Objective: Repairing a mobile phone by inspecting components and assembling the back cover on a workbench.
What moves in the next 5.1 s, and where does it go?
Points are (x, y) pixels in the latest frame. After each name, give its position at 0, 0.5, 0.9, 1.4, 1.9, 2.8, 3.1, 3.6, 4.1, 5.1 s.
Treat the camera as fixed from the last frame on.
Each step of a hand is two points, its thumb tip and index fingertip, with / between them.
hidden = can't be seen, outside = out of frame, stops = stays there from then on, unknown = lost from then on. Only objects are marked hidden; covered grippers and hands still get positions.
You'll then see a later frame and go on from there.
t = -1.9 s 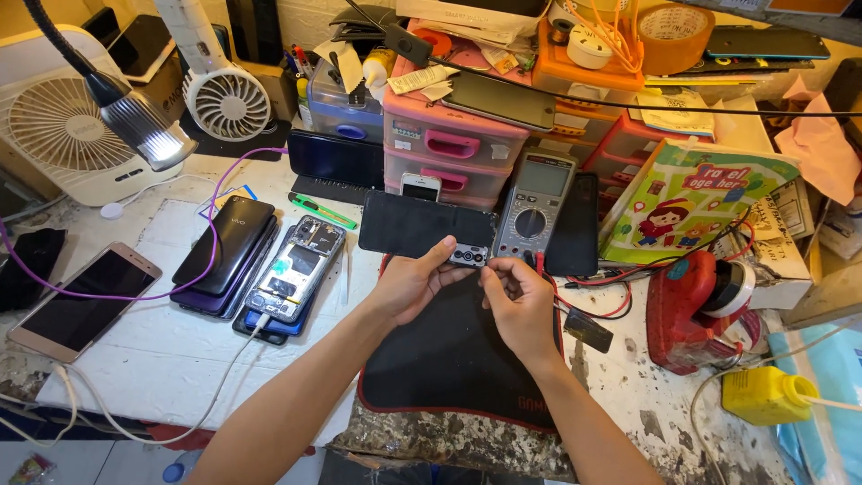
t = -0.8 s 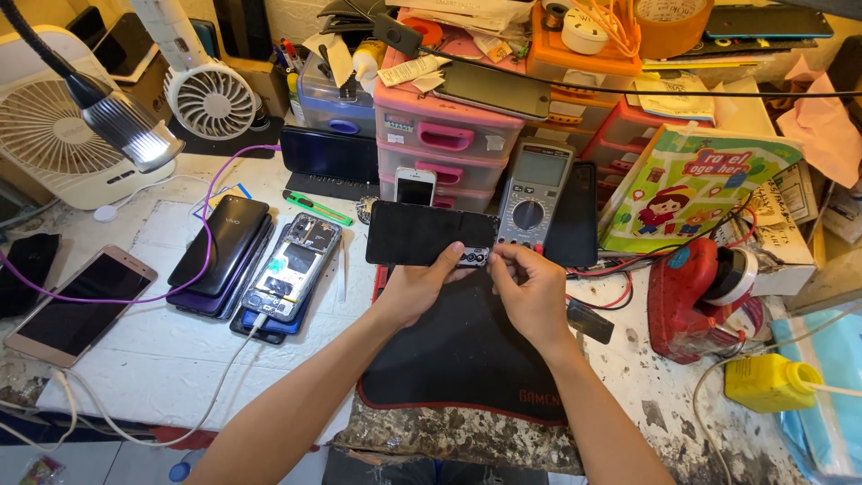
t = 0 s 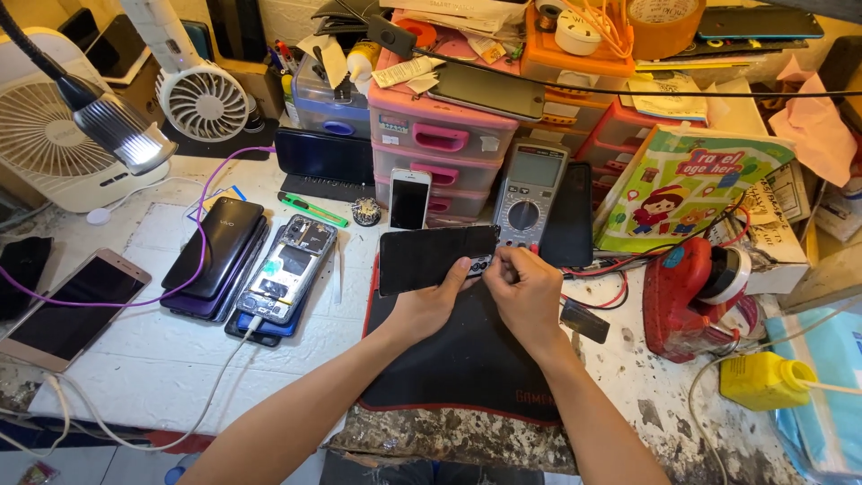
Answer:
black phone back cover: (438, 259) (439, 261) (437, 262) (443, 273) (428, 244) (435, 246) (465, 290) (469, 311) (463, 300) (466, 319)
left hand: (473, 266)/(473, 278) (473, 261)/(466, 283) (473, 253)/(462, 272) (477, 267)/(470, 293) (455, 260)/(458, 248) (461, 262)/(458, 247) (480, 303)/(483, 291) (485, 298)/(488, 288) (471, 264)/(478, 271) (463, 277)/(456, 303)
right hand: (496, 258)/(492, 257) (498, 255)/(488, 261) (496, 256)/(483, 259) (498, 262)/(492, 265) (497, 258)/(487, 262) (516, 252)/(503, 262) (514, 248)/(499, 259) (496, 259)/(486, 268) (495, 248)/(500, 260) (481, 269)/(478, 274)

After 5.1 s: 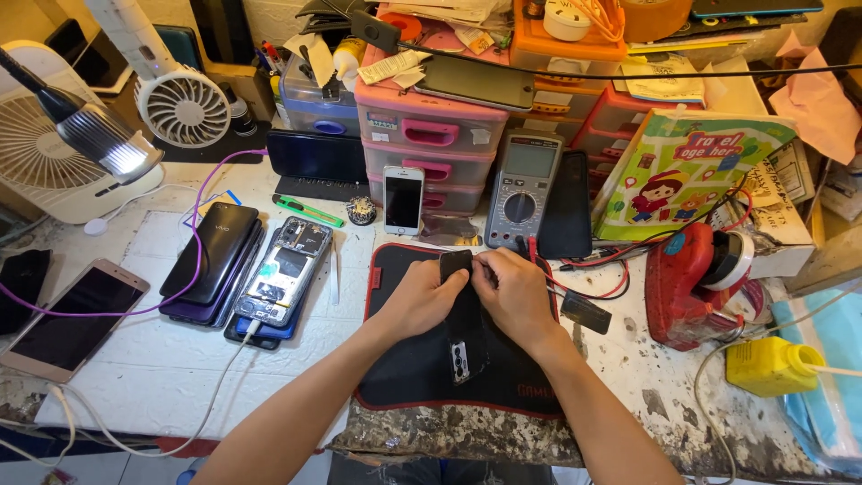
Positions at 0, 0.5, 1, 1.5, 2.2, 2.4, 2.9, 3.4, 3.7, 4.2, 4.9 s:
black phone back cover: (463, 315) (459, 311) (458, 320) (448, 324) (407, 253) (405, 244) (407, 245) (407, 244) (401, 240) (415, 230) (408, 225)
left hand: (459, 273)/(453, 300) (454, 265)/(450, 292) (456, 279)/(442, 306) (443, 284)/(440, 308) (399, 207)/(404, 221) (396, 204)/(401, 215) (393, 205)/(398, 218) (390, 202)/(386, 214) (380, 198)/(378, 206) (440, 234)/(443, 218) (435, 229)/(444, 211)
right hand: (476, 264)/(474, 270) (477, 257)/(469, 264) (468, 270)/(471, 278) (484, 266)/(488, 273) (450, 299)/(449, 326) (427, 347)/(422, 354) (399, 363)/(428, 374) (383, 394)/(366, 386) (476, 264)/(467, 259) (476, 265)/(470, 266) (482, 250)/(471, 253)

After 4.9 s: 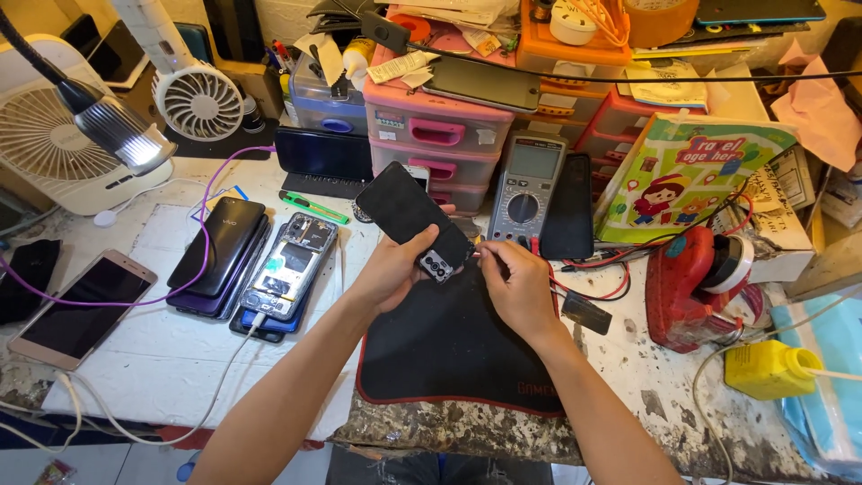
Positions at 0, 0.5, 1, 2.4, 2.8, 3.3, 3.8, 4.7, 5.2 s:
black phone back cover: (415, 222) (419, 223) (419, 223) (422, 231) (418, 230) (415, 225) (415, 228) (396, 215) (401, 221)
left hand: (441, 227)/(451, 209) (439, 227)/(457, 210) (445, 232)/(458, 209) (445, 236)/(449, 221) (442, 231)/(443, 218) (436, 227)/(442, 211) (437, 226)/(438, 216) (411, 217)/(415, 207) (423, 219)/(427, 211)
right hand: (487, 249)/(476, 251) (485, 248)/(477, 244) (487, 250)/(477, 246) (470, 262)/(474, 263) (489, 251)/(489, 251) (524, 238)/(530, 270) (519, 238)/(519, 253) (486, 257)/(502, 286) (451, 284)/(456, 297)

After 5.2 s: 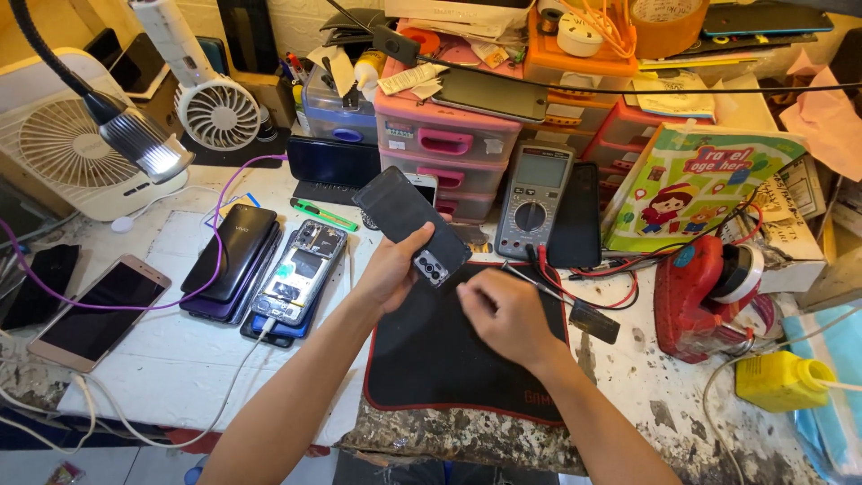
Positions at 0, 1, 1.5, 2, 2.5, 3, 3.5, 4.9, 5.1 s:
black phone back cover: (411, 226) (437, 244) (434, 241) (430, 238) (426, 234) (427, 238) (468, 282) (468, 289) (473, 320)
left hand: (432, 224)/(436, 216) (461, 244)/(454, 231) (459, 242)/(447, 231) (454, 234)/(442, 229) (446, 229)/(439, 225) (440, 230)/(459, 238) (493, 276)/(484, 269) (488, 296)/(493, 285) (478, 332)/(494, 324)
right hand: (460, 289)/(464, 302) (483, 271)/(483, 270) (498, 266)/(496, 270) (546, 253)/(543, 273) (509, 243)/(509, 253) (394, 407)/(381, 374) (498, 253)/(496, 253) (549, 237)/(555, 258) (521, 246)/(521, 229)

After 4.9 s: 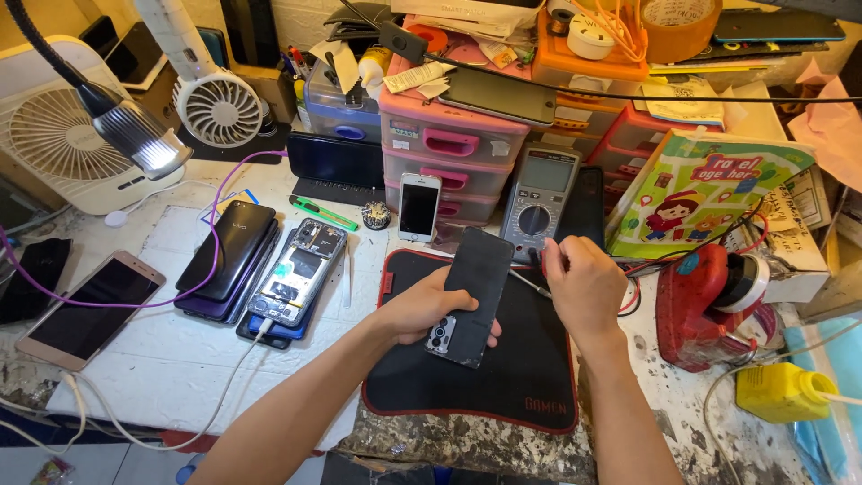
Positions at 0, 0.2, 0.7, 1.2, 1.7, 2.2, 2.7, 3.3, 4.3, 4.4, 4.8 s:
black phone back cover: (470, 298) (474, 329) (479, 241) (457, 261) (448, 259) (457, 269) (445, 258) (447, 257) (462, 266) (456, 264) (429, 248)
left hand: (490, 306)/(495, 294) (479, 342)/(495, 334) (441, 238)/(466, 228) (482, 262)/(479, 266) (471, 255)/(467, 260) (481, 270)/(477, 275) (469, 256)/(467, 265) (468, 255)/(466, 259) (464, 270)/(460, 280) (462, 264)/(459, 272) (442, 245)/(441, 255)
right hand: (552, 245)/(558, 267) (524, 255)/(524, 237) (523, 250)/(523, 249) (491, 264)/(484, 281) (477, 278)/(477, 282) (490, 268)/(487, 287) (480, 278)/(478, 278) (479, 277)/(479, 271) (492, 252)/(498, 289) (488, 258)/(490, 281) (514, 242)/(517, 293)

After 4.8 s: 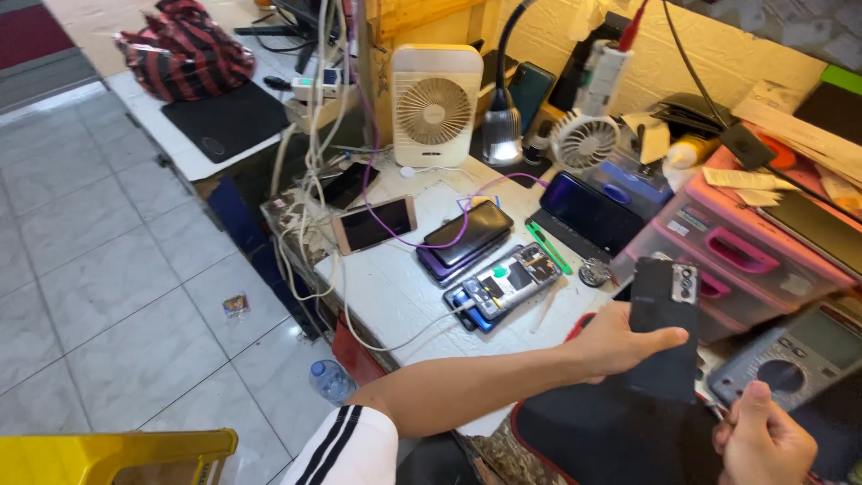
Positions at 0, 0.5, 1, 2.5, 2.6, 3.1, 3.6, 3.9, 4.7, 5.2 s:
black phone back cover: (664, 327) (643, 332) (658, 344) (652, 321) (653, 319) (652, 315) (651, 315) (654, 320) (662, 332) (660, 337)
left hand: (683, 333)/(673, 341) (671, 340)/(657, 344) (687, 352)/(678, 356) (680, 330)/(675, 332) (687, 350)/(678, 346) (673, 359)/(662, 351) (683, 354)/(672, 350) (685, 359)/(673, 358) (694, 366)/(683, 367) (682, 358)/(675, 363)
right hand: (763, 379)/(731, 431) (699, 375)/(686, 371) (687, 385)/(680, 388) (688, 389)/(679, 387) (690, 386)/(683, 387) (695, 384)/(679, 390) (692, 388)/(679, 389) (692, 390)/(682, 395) (732, 408)/(773, 383) (745, 386)/(717, 414)

